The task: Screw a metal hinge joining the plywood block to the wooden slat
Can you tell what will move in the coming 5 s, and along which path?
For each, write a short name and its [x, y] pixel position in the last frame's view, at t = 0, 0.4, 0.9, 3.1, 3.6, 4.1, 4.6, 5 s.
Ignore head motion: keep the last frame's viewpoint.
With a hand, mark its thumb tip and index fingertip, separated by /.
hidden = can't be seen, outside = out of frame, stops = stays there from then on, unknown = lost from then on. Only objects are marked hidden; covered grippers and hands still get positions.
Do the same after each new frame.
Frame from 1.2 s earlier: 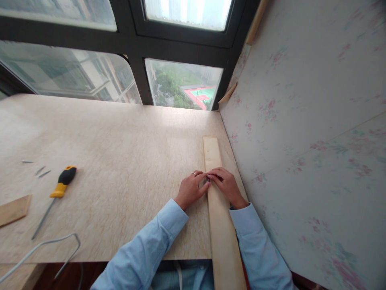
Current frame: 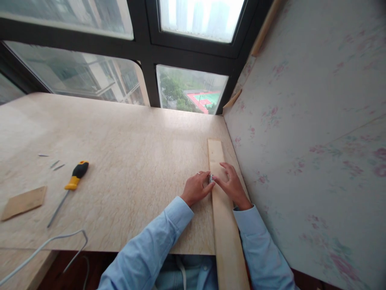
yellow and black screwdriver: [72, 184] [72, 184] [72, 184] [72, 184] [74, 188] [123, 168] [227, 177] [231, 177]
long wooden slat: [224, 211] [225, 214] [224, 217] [176, 205] stops
right hand: [214, 176]/[218, 165] [211, 190]/[224, 172] [209, 191]/[218, 173] [73, 199]/[87, 204] [65, 186]/[74, 187] [110, 160]/[111, 163] [229, 168]/[224, 168] [235, 169]/[230, 168]

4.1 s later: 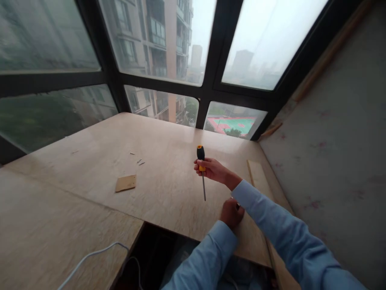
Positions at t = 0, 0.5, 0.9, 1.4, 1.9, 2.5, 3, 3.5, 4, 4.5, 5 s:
yellow and black screwdriver: [202, 168] [279, 192] [280, 194] [287, 196] [287, 196] [296, 182] [299, 181] [291, 180] [288, 180] [286, 179] [279, 177]
long wooden slat: [261, 184] [261, 184] [261, 184] [261, 184] [300, 226] [276, 224] [267, 228] stops
right hand: [198, 161]/[196, 163] [281, 184]/[274, 184] [286, 186]/[279, 186] [291, 188]/[285, 187] [291, 187]/[284, 187] [304, 176]/[294, 174] [296, 180]/[298, 177] [289, 180]/[290, 175] [286, 181]/[287, 175] [289, 180]/[283, 170] [272, 177]/[277, 172]

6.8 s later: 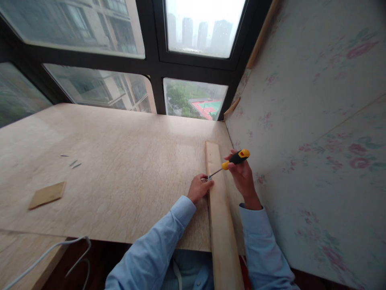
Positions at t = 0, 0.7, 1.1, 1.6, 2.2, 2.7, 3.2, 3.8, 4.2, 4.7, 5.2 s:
right hand: [227, 164]/[231, 151] [223, 167]/[226, 154] [228, 165]/[228, 151] [227, 164]/[226, 154] [228, 165]/[227, 153] [225, 166]/[227, 153] [224, 166]/[226, 158] [229, 166]/[226, 154] [220, 170]/[227, 163] [227, 172]/[223, 157] [228, 169]/[232, 163]

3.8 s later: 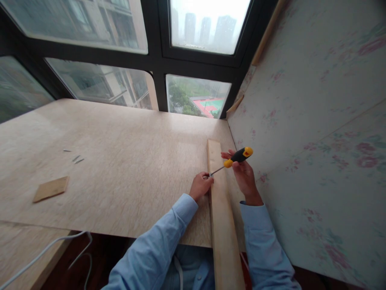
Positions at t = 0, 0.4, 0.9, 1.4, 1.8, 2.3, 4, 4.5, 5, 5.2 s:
yellow and black screwdriver: [230, 162] [230, 163] [229, 164] [234, 163] [236, 163] [233, 169] stops
small metal screw: [79, 161] [79, 161] [79, 161] [79, 161] [79, 161] [79, 161] [70, 168] [88, 164] [163, 160] [194, 166]
right hand: [232, 163]/[229, 152] [223, 167]/[229, 161] [230, 169]/[226, 155] [231, 167]/[234, 161] [231, 160]/[235, 161] [228, 169]/[232, 170] [81, 165]/[86, 167] [102, 167]/[98, 168] [165, 161]/[165, 156] [197, 165]/[198, 162]

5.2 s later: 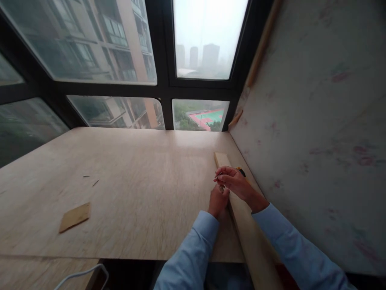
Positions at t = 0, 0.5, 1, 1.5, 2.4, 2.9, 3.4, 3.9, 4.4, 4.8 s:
yellow and black screwdriver: [241, 172] [241, 172] [241, 172] [241, 172] [241, 172] [241, 172] [241, 172] [247, 179] [255, 171] [258, 175]
small metal screw: [215, 178] [238, 183] [235, 187] [234, 188] [232, 190] [231, 191] stops
right hand: [218, 177]/[217, 174] [240, 184]/[239, 183] [238, 186]/[236, 186] [236, 189]/[236, 188] [235, 189]/[234, 186] [234, 190]/[231, 189] [235, 192]/[230, 191] [246, 181]/[246, 177] [259, 175]/[255, 170] [261, 176]/[257, 170]

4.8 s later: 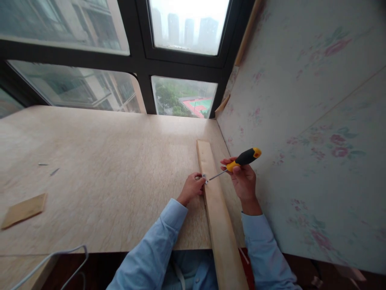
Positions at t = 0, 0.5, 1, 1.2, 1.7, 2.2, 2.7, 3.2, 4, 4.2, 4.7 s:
yellow and black screwdriver: [233, 165] [228, 166] [226, 170] [226, 167] [223, 168] stops
right hand: [235, 167]/[232, 160] [229, 168]/[227, 161] [221, 174]/[224, 167] [229, 168]/[228, 153] [217, 170]/[230, 152] [218, 174]/[232, 151] [222, 174]/[232, 153] [221, 175]/[229, 154] [217, 171]/[233, 151] [225, 174]/[230, 155] [227, 173]/[232, 154]

